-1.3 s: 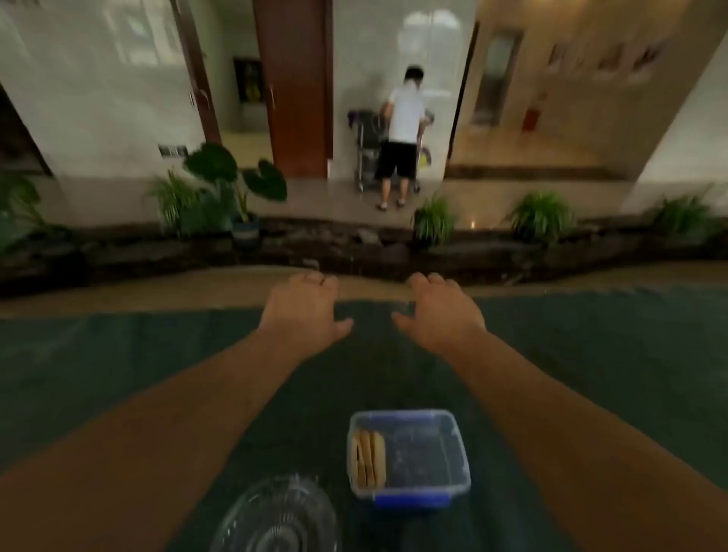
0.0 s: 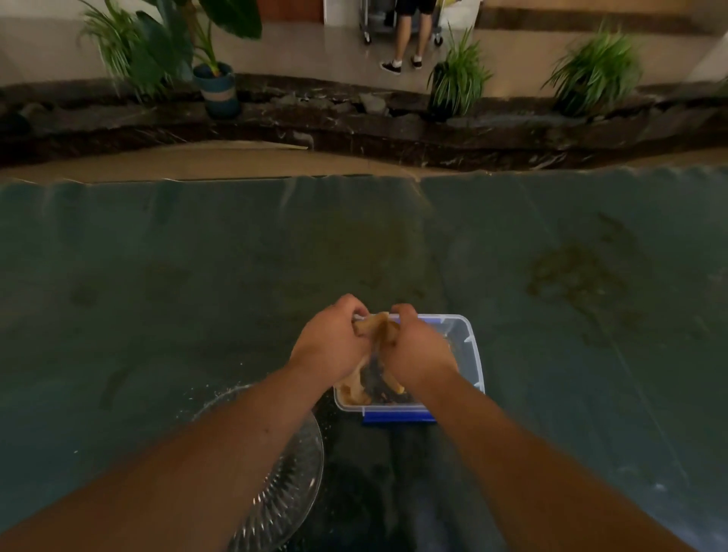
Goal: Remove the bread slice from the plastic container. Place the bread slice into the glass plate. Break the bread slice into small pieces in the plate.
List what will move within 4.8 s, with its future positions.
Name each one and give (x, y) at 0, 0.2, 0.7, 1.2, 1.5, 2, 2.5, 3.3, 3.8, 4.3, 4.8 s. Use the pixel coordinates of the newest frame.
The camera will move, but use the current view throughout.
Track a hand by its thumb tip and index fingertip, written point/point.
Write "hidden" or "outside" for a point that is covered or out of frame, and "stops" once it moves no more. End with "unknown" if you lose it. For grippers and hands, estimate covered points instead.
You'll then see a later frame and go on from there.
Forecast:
bread slice: (359, 362) (317, 332) (205, 447) (223, 438) (218, 440) (218, 440) (218, 440) (218, 440) (218, 440) (218, 440) (217, 429)
bread slice: (386, 347) (357, 342) (272, 441) (275, 422) (288, 435) (288, 435) (288, 435) (288, 435) (288, 435) (288, 435) (270, 417)
bread slice: (346, 393) (346, 393) (346, 393) (346, 393) (346, 393) (345, 377) (352, 370) (195, 459) (223, 485) (209, 512) (222, 511)
bread slice: (356, 394) (356, 394) (356, 394) (356, 394) (346, 359) (355, 377) (366, 379) (273, 447) (282, 474) (273, 497) (268, 484)
left hand: (371, 331)/(367, 317) (321, 316)/(323, 293) (197, 433)/(202, 395) (223, 469)/(226, 439) (292, 362)/(277, 361) (356, 351)/(335, 342) (353, 350)/(350, 344) (194, 434)/(207, 396) (225, 483)/(218, 439) (222, 489)/(219, 468) (240, 479)/(240, 439)
right hand: (392, 341)/(392, 316) (353, 317)/(355, 304) (291, 427)/(288, 390) (271, 456)/(265, 428) (333, 342)/(347, 325) (334, 380)/(345, 345) (363, 349)/(373, 354) (270, 435)/(252, 406) (267, 468)/(289, 425) (271, 470)/(256, 462) (265, 463)/(265, 423)

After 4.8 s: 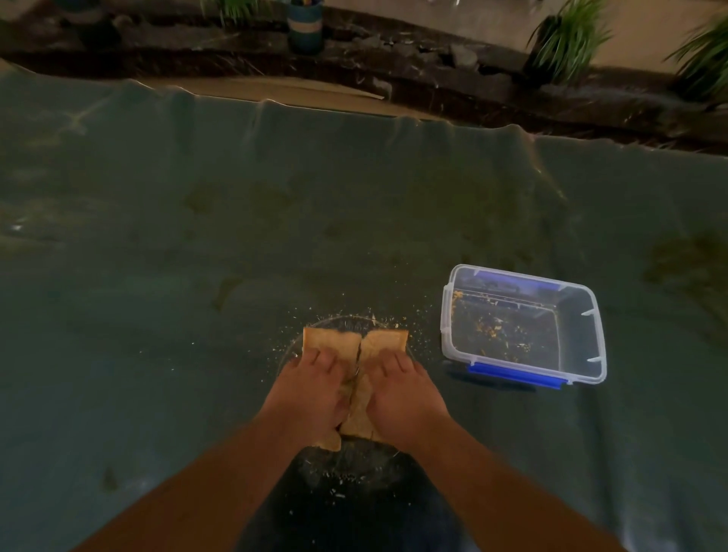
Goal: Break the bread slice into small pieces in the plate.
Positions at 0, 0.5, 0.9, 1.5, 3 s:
bread slice: (331, 348) (325, 347) (325, 347) (328, 340) (298, 370)
bread slice: (383, 347) (382, 350) (382, 350) (384, 341) (391, 368)
bread slice: (364, 410) (364, 411) (363, 425) (366, 416) hidden
left hand: (348, 398)/(344, 363) (332, 407)/(324, 391) (336, 424)/(326, 393) (343, 427)/(332, 365) (375, 12)/outside
right hand: (373, 389)/(370, 353) (375, 409)/(375, 376) (373, 422)/(370, 393) (364, 420)/(365, 364) outside

